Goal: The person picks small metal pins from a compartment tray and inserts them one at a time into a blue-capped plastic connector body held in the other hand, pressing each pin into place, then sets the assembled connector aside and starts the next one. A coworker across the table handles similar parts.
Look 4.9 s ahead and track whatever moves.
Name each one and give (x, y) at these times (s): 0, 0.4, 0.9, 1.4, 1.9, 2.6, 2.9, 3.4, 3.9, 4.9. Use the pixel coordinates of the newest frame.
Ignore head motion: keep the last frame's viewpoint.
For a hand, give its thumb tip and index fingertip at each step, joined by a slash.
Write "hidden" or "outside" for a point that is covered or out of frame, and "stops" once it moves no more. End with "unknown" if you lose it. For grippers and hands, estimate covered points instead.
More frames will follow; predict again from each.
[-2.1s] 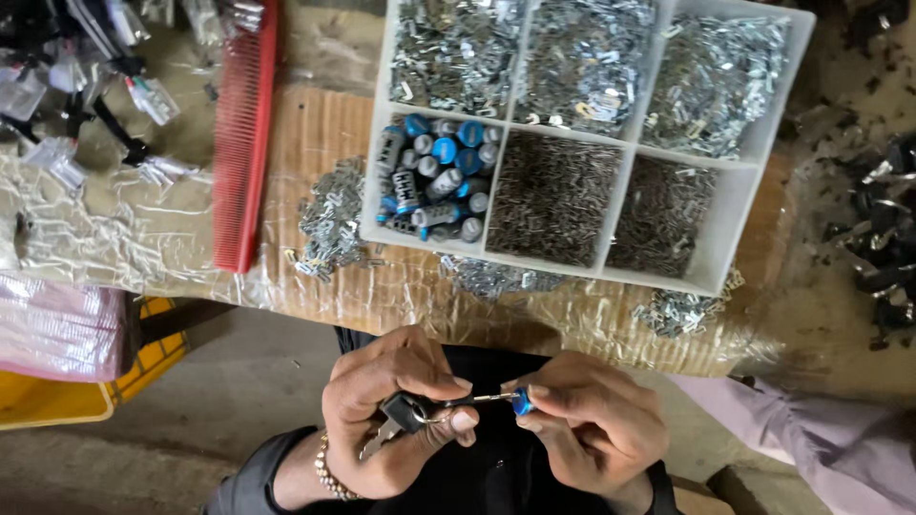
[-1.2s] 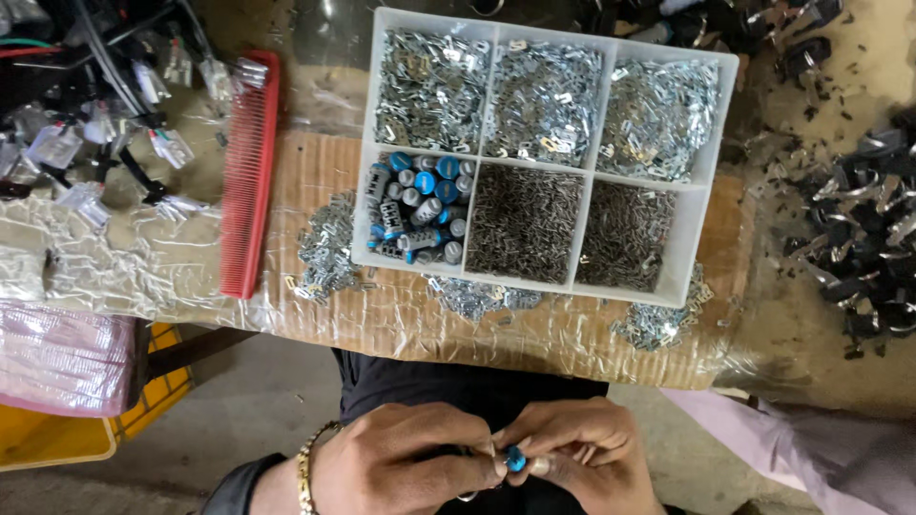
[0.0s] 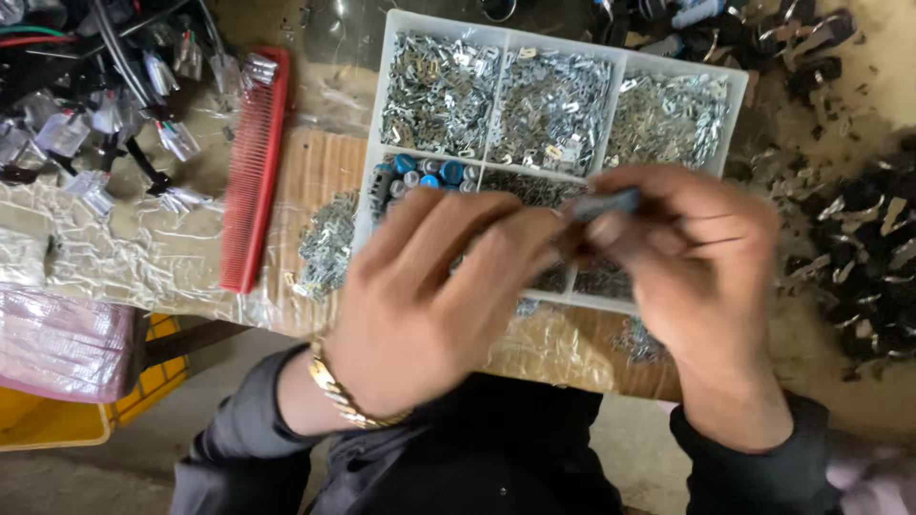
blue-capped lock cylinder: (604, 206) (593, 226) (597, 240) (591, 246) (587, 254) (600, 239) (608, 231) (594, 238) (585, 246) (594, 252)
left hand: (525, 268)/(518, 232) (530, 236)/(518, 228) (559, 253)/(550, 229) (569, 245)/(557, 227) (568, 257)/(549, 239) (552, 251)/(561, 232) (550, 238)/(543, 223) (562, 261)/(557, 235) (561, 266)/(550, 246) (555, 254)/(554, 232)
right hand: (593, 217)/(583, 188) (603, 239)/(606, 192) (580, 264)/(608, 213) (599, 260)/(615, 218) (598, 263)/(608, 236) (595, 253)/(619, 202) (599, 251)/(630, 197) (594, 250)/(614, 209) (592, 253)/(606, 225) (592, 268)/(621, 228)

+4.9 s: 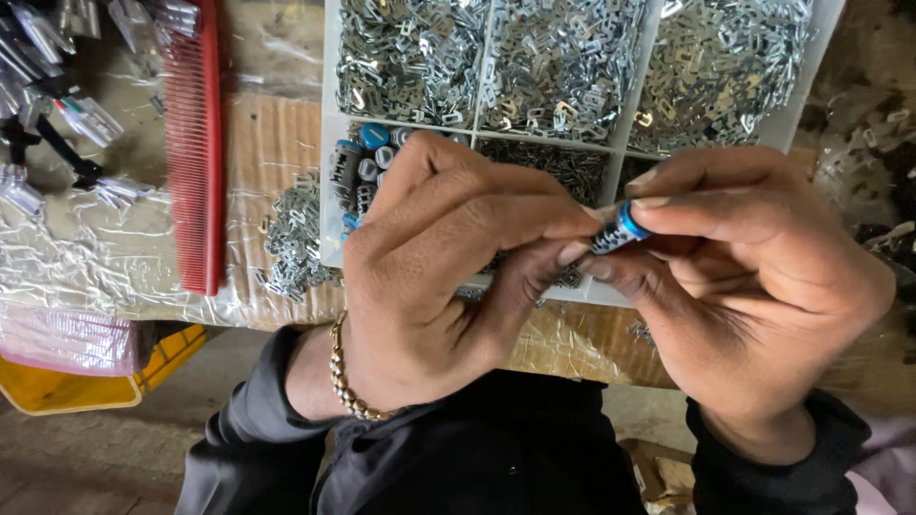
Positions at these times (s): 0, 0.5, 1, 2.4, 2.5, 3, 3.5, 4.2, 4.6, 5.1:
blue-capped lock cylinder: (618, 230) (603, 233) (629, 220) (814, 436) (744, 433) (615, 407) (750, 425) (800, 379) (708, 442) (541, 417)
black-headed keys on a ring: hidden hidden hidden hidden hidden hidden (585, 480) (721, 362) stops
left hand: (570, 242)/(569, 219) (579, 239)/(568, 219) (577, 253)/(567, 229) (560, 359)/(541, 349) (680, 427)/(621, 417) (868, 126)/(911, 124) (531, 446)/(554, 444) (591, 348)/(614, 297) (507, 361)/(530, 333) (382, 354)/(368, 305)
right hand: (615, 249)/(654, 200) (596, 238)/(625, 206) (634, 238)/(668, 188) (764, 437)/(878, 399) (740, 443)/(793, 417) (601, 427)/(629, 403) (727, 447)/(802, 416) (766, 397)/(849, 377) (690, 458)/(760, 428) (533, 435)/(551, 390)

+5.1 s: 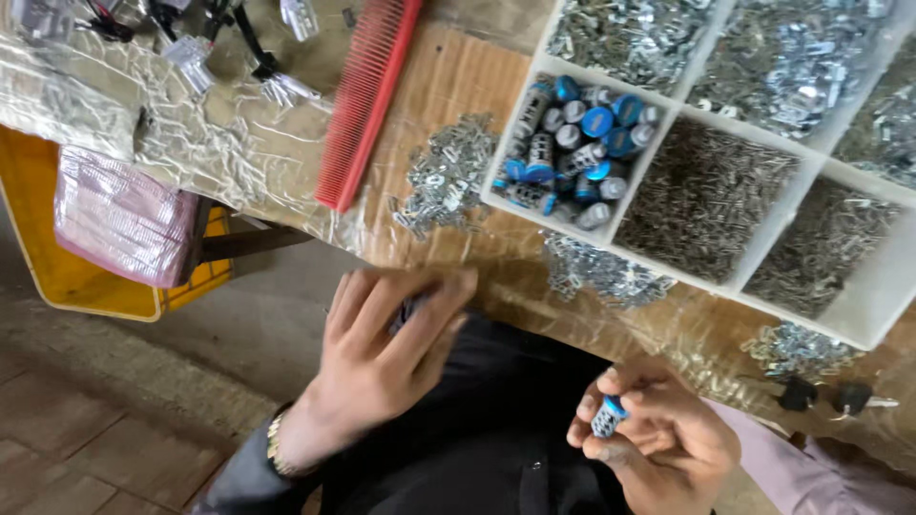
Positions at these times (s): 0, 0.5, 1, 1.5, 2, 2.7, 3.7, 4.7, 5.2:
blue-capped lock cylinder: (607, 418) (589, 402) (570, 420) (582, 420) (587, 426) (626, 440) (631, 471) (638, 436) (620, 426)
left hand: (464, 317)/(472, 265) (445, 316)/(446, 314) (556, 444)/(581, 436) (596, 411)/(608, 402) (579, 405)/(591, 371) (500, 343)/(530, 328) (633, 494)/(648, 466) (544, 386)/(596, 378) (591, 443)/(625, 437)
right hand: (592, 433)/(626, 393) (572, 421)/(607, 373) (577, 448)/(588, 411) (577, 444)/(597, 401) (575, 446)/(597, 408) (613, 460)/(643, 426) (625, 501)/(632, 457) (619, 457)/(661, 423) (618, 458)/(629, 422)

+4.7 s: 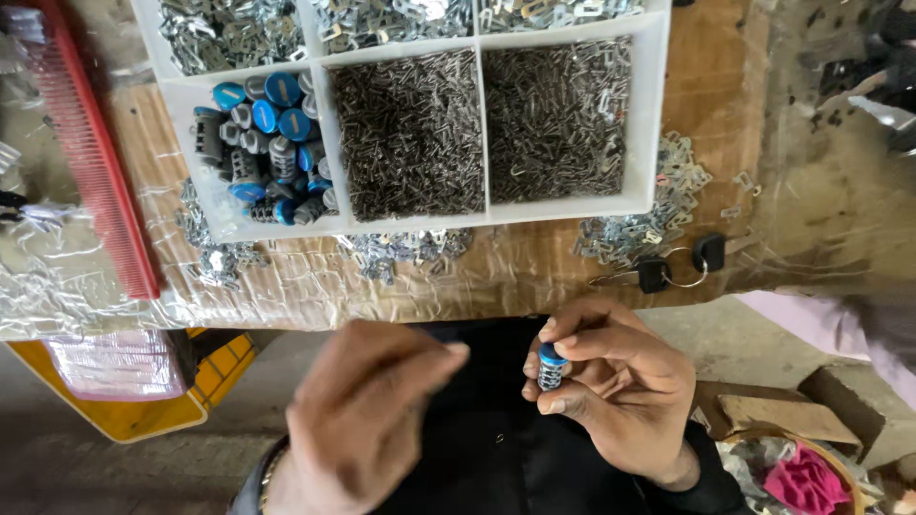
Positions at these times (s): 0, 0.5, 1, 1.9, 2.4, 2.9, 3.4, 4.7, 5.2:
blue-capped lock cylinder: (551, 366) (533, 364) (617, 398) (446, 407) (450, 380) (476, 361) (433, 382) (542, 383) (586, 383)
left hand: (431, 362)/(458, 337) (496, 396)/(507, 383) (546, 308)/(551, 263) (410, 421)/(382, 359) (338, 333)/(321, 293) (430, 385)/(418, 381) (392, 388)/(356, 356) (447, 335)/(465, 293) (508, 333)/(522, 302)
right hand: (545, 394)/(562, 346) (540, 396)/(541, 356) (614, 433)/(631, 379) (458, 431)/(447, 388) (451, 407)/(448, 352) (479, 383)/(481, 337) (441, 411)/(428, 365) (533, 411)/(541, 355) (573, 412)/(597, 360)

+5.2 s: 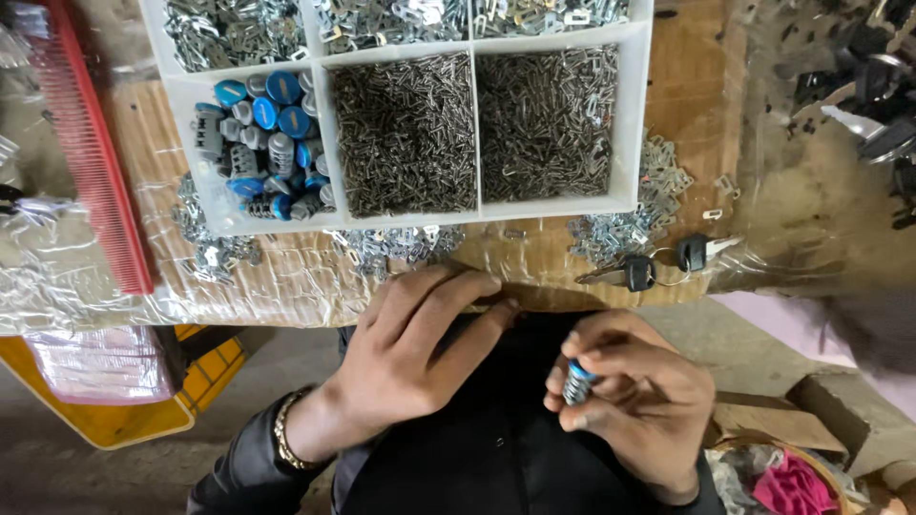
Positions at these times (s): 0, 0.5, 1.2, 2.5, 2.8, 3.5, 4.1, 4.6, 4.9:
blue-capped lock cylinder: (578, 382) (560, 369) (519, 370) (501, 341) (467, 432) hidden hidden hidden hidden
black-headed keys on a ring: (664, 265) (664, 265) (664, 265) (380, 331) (354, 446) hidden hidden hidden hidden
blue-capped lock cylinder: hidden hidden hidden hidden hidden (343, 181) (497, 106) (493, 116) (513, 143)
left hand: (503, 332)/(517, 301) (482, 319)/(475, 305) (465, 395)/(448, 388) (424, 368)/(413, 339) (417, 468)/(413, 460) (339, 221)/(327, 209) (429, 150)/(417, 128) (453, 156)/(430, 133) (445, 159)/(438, 131)
right hand: (565, 411)/(589, 360) (550, 398)/(574, 342) (525, 405)/(539, 345) (541, 356)/(540, 340) (459, 411)/(470, 384) (455, 149)/(422, 93) (513, 106)/(489, 47) (486, 146)/(495, 65) (517, 156)/(532, 105)

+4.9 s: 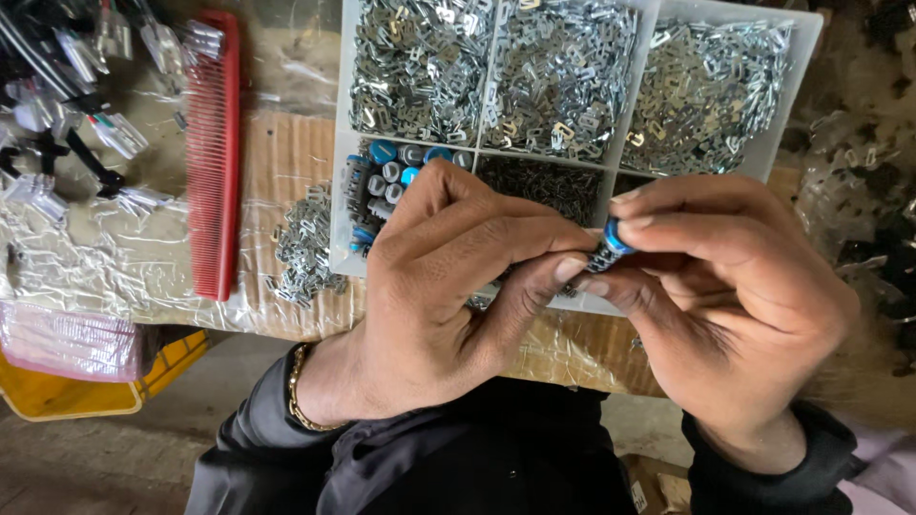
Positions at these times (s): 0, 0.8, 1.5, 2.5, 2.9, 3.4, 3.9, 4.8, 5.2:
blue-capped lock cylinder: (611, 246) (597, 250) (617, 224) (598, 244) (583, 256) (635, 213) (619, 229) (607, 261) (606, 267)
left hand: (576, 261)/(578, 239) (582, 266)/(571, 241) (571, 240)/(570, 223) (556, 263)/(546, 249) (557, 273)/(542, 251) (554, 226)/(527, 198) (575, 249)/(569, 225) (582, 274)/(561, 254) (582, 276)/(558, 255)
right hand: (611, 258)/(638, 222) (584, 263)/(620, 239) (615, 243)/(641, 191) (613, 250)/(625, 222) (591, 270)/(609, 243) (616, 237)/(646, 171) (613, 241)/(646, 195) (586, 268)/(625, 237) (587, 270)/(626, 244)

